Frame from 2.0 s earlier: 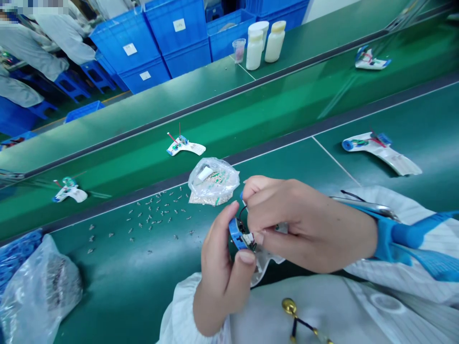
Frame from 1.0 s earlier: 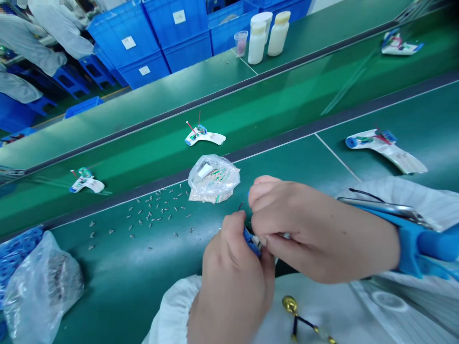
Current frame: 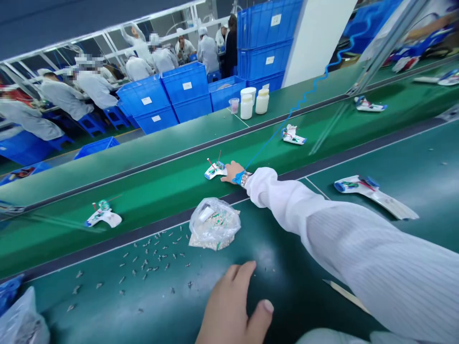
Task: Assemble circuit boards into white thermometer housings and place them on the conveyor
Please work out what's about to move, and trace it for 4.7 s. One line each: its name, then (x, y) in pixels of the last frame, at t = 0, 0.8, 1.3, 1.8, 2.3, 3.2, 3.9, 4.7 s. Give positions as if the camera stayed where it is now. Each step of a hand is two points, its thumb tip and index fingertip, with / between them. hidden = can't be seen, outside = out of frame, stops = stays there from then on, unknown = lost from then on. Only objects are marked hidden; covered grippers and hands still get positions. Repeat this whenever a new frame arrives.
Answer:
white thermometer housing with circuit board: (217, 171) (249, 258) (242, 269) (233, 274) (209, 290) (235, 302) (229, 316) (230, 317)
left hand: (262, 299)/(257, 263) (236, 257)/(239, 248) (240, 251)/(220, 238) (235, 243)/(233, 232) (216, 266)/(210, 249) (214, 270)/(220, 258) (217, 269)/(224, 258) (242, 303)/(232, 260)
right hand: (221, 173)/(223, 169) (260, 254)/(255, 294) (252, 275)/(250, 303) (243, 267)/(242, 291) (238, 239)/(237, 244) (239, 267)/(228, 278) (236, 263)/(243, 279) (241, 273)/(261, 296)

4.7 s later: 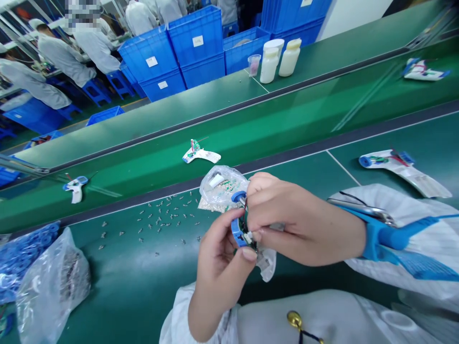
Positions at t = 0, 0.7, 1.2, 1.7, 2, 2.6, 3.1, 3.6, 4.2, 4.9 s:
white thermometer housing with circuit board: (255, 239) (257, 241) (257, 248) (242, 236) (273, 203) (304, 90) (354, 68) stops
white thermometer housing with circuit board: (201, 154) (201, 154) (201, 154) (201, 154) (201, 154) (201, 154) (255, 125) (275, 238) (264, 237) (246, 223)
left hand: (252, 246)/(244, 213) (257, 248)/(249, 215) (272, 256)/(254, 214) (273, 242)/(237, 199) (254, 230)/(235, 197) (263, 244)/(267, 227) (246, 217)/(246, 211) (238, 213)/(244, 203) (240, 217)/(230, 207) (226, 213)/(217, 205)
right hand: (253, 223)/(270, 243) (260, 232)/(283, 251) (259, 234)/(282, 250) (251, 217)/(269, 228) (262, 198)/(277, 215) (289, 107)/(294, 102) (255, 149)/(255, 146) (282, 221)/(271, 227) (243, 216)/(240, 218) (238, 198)/(227, 191)

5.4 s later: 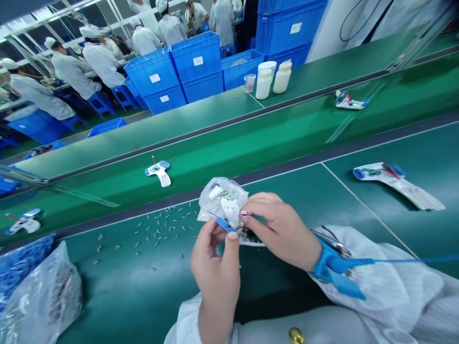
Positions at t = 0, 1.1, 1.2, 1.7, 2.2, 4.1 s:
white thermometer housing with circuit board: (240, 227) (270, 242) (271, 241) (272, 240) (270, 250) (377, 84)
white thermometer housing with circuit board: (158, 172) (158, 172) (158, 172) (158, 172) (158, 172) (255, 205)
left hand: (231, 228)/(222, 218) (252, 239)/(247, 214) (255, 240)/(247, 214) (256, 244)/(251, 219) (273, 256)/(243, 215) (236, 219)/(225, 206)
right hand: (244, 214)/(244, 226) (273, 229)/(285, 250) (276, 228)/(289, 249) (274, 226)/(302, 247) (272, 236)/(308, 261) (288, 223)/(250, 230)

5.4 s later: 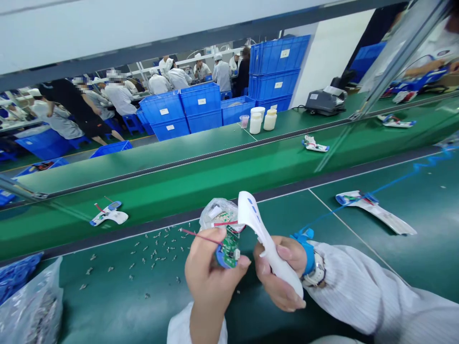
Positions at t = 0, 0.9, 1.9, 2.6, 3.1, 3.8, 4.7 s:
white thermometer housing with circuit board: (258, 239) (257, 278) (263, 267) (270, 272) (272, 275) (276, 280) (280, 223)
left hand: (245, 255)/(227, 232) (266, 296)/(246, 245) (235, 252)/(233, 231) (257, 277)/(251, 241) (261, 275)/(255, 242) (277, 291)/(253, 239) (244, 256)/(215, 217)
right hand: (277, 248)/(263, 271) (239, 242)/(233, 249) (254, 241)/(272, 268) (272, 263)/(303, 277) (268, 262)/(303, 271) (271, 271)/(306, 274) (293, 216)/(297, 225)

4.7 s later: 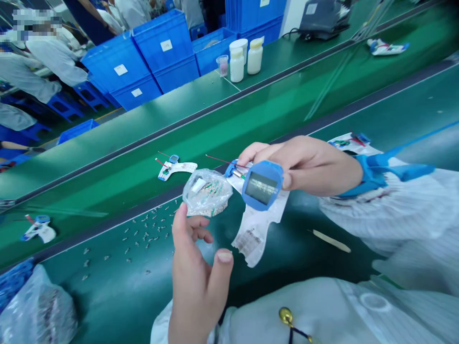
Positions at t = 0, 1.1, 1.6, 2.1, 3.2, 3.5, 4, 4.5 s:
white thermometer housing with circuit board: (258, 199) (392, 49) stops
white thermometer housing with circuit board: (176, 168) (187, 162) (202, 175) (240, 208) (249, 235) (243, 236) (226, 249) (227, 236)
right hand: (274, 188)/(280, 194) (195, 161)/(196, 156) unknown

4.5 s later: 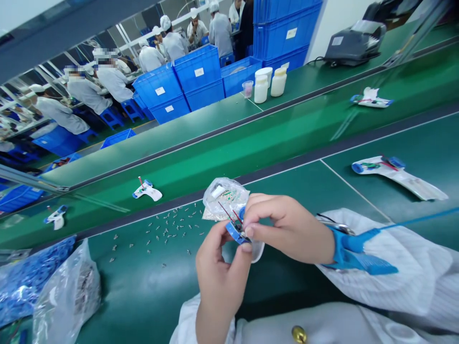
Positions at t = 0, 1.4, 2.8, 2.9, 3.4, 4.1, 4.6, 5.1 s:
white thermometer housing with circuit board: (245, 234) (259, 249) (266, 260) (266, 259) (278, 189) (292, 110) stops
white thermometer housing with circuit board: (147, 190) (147, 190) (147, 190) (147, 190) (147, 190) (206, 157) (257, 213) (230, 228)
left hand: (247, 237)/(244, 223) (251, 248)/(240, 221) (274, 272)/(252, 236) (274, 269)/(252, 233) (267, 261)/(251, 222) (227, 226)/(224, 215) (254, 240)/(241, 216) (224, 228)/(235, 217)
right hand: (243, 223)/(250, 238) (259, 233)/(275, 253) (273, 254)/(305, 273) (272, 253)/(298, 272) unknown

